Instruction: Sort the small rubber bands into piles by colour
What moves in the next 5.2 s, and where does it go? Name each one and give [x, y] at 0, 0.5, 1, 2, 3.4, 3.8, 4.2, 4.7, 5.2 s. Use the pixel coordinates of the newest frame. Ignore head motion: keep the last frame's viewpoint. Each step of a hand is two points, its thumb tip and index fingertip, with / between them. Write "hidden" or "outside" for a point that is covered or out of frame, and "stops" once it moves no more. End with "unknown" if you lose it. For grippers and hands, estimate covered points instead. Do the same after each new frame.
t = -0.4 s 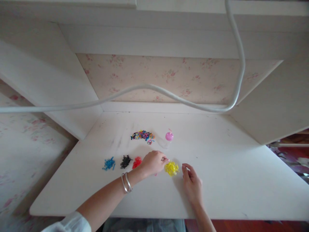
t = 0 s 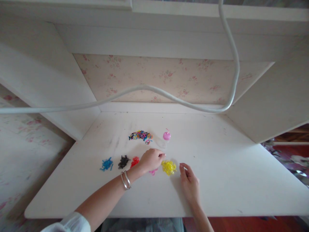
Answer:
left hand: [166, 155]/[163, 162] [118, 177]/[120, 177] [112, 180]/[116, 181] [113, 181]/[116, 185] [140, 162]/[141, 165] [148, 148]/[148, 148] [149, 144]/[148, 145] [149, 143]/[149, 143] [142, 147]/[142, 148]
right hand: [182, 166]/[179, 166] [169, 167]/[169, 167] [147, 142]/[149, 141] [147, 146]/[148, 146] [177, 173]/[177, 171] stops

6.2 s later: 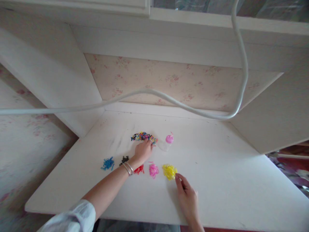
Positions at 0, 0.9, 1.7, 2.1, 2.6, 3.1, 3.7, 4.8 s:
red rubber band: [153, 144] [143, 149] [132, 164] hidden hidden hidden hidden hidden
blue rubber band: hidden [154, 143] [154, 143] [154, 143] [154, 143] [153, 143] [117, 157] hidden
left hand: [152, 145]/[151, 145] [140, 149]/[140, 151] [130, 168]/[131, 167] [104, 177]/[104, 180] [105, 181]/[104, 189] [107, 181]/[108, 186] [108, 181]/[108, 189] [110, 173]/[110, 173]
right hand: [177, 178]/[175, 176] [177, 177]/[175, 176] [176, 178]/[175, 176] [173, 173]/[173, 172] [150, 148]/[153, 148] [151, 143]/[152, 145] [117, 158]/[118, 163] [171, 184]/[170, 183]

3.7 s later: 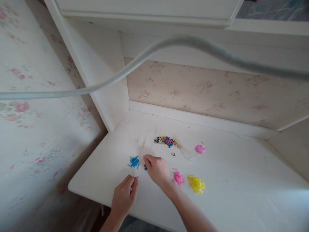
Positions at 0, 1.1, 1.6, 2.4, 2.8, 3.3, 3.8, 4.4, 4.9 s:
black rubber band: [173, 154] [173, 154] [173, 154] [165, 149] [150, 160] hidden hidden hidden hidden
left hand: [138, 179]/[136, 188] [139, 171]/[137, 171] [156, 169]/[157, 169] [165, 151]/[165, 151] [149, 164]/[150, 164] [156, 163]/[157, 162] [155, 164]/[156, 164] [144, 186]/[146, 184] [148, 183]/[154, 173]
right hand: [147, 158]/[146, 163] [203, 199]/[198, 196] [212, 199]/[207, 197] [211, 201]/[204, 199] [209, 200]/[203, 197] [209, 200]/[204, 197] [208, 199]/[204, 197] [211, 197]/[208, 196] [184, 170]/[181, 170]

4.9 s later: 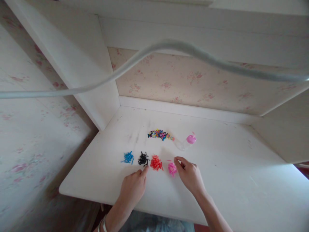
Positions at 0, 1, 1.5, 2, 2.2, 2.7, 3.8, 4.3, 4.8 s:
blue rubber band: [172, 138] [172, 138] [172, 138] [172, 139] [172, 139] hidden [175, 146] stops
pink rubber band: [173, 139] [174, 140] hidden hidden hidden hidden [175, 160] hidden hidden
left hand: [143, 176]/[148, 166] [144, 170]/[149, 160] [139, 181]/[144, 174] [137, 182]/[143, 178] [137, 182]/[143, 178] [137, 183]/[143, 178] [139, 181]/[143, 178] [140, 181]/[143, 177] [156, 167]/[158, 166]
right hand: [176, 160]/[173, 160] [174, 147]/[174, 141] [168, 145]/[171, 142] [167, 145]/[170, 142] [169, 147]/[172, 143] unknown

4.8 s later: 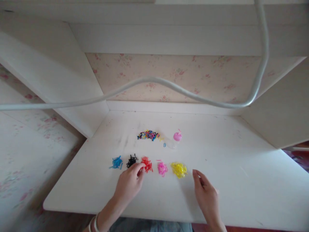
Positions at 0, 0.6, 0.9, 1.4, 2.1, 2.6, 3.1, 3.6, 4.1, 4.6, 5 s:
yellow rubber band: [160, 137] [159, 137] [159, 137] [175, 167] hidden hidden hidden hidden hidden hidden hidden
yellow rubber band: [162, 140] [162, 140] [162, 140] [162, 140] [162, 140] [161, 138] [170, 149] [181, 164] [183, 169] hidden hidden
left hand: [143, 169]/[146, 168] [161, 141]/[160, 141] [159, 142]/[159, 143] [175, 167]/[174, 170] [125, 177]/[125, 175] [120, 181]/[122, 178] [120, 181]/[122, 179] [122, 182]/[123, 179] [123, 181]/[124, 180] [136, 160]/[137, 161] [139, 143]/[139, 144]
right hand: [193, 173]/[192, 172] [197, 172]/[193, 172] [197, 172]/[193, 172] [196, 173]/[193, 172] [176, 164]/[175, 162] [159, 145]/[162, 143] unknown

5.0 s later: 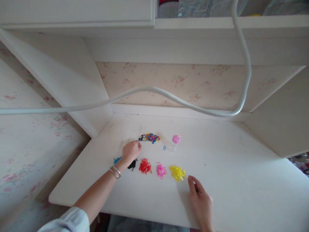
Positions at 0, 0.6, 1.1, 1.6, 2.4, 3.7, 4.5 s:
left hand: [140, 145]/[140, 145] [140, 141]/[139, 142] [135, 140]/[134, 141] [158, 161]/[157, 164] [140, 162]/[142, 163] [110, 176]/[107, 187] [111, 176]/[107, 187]

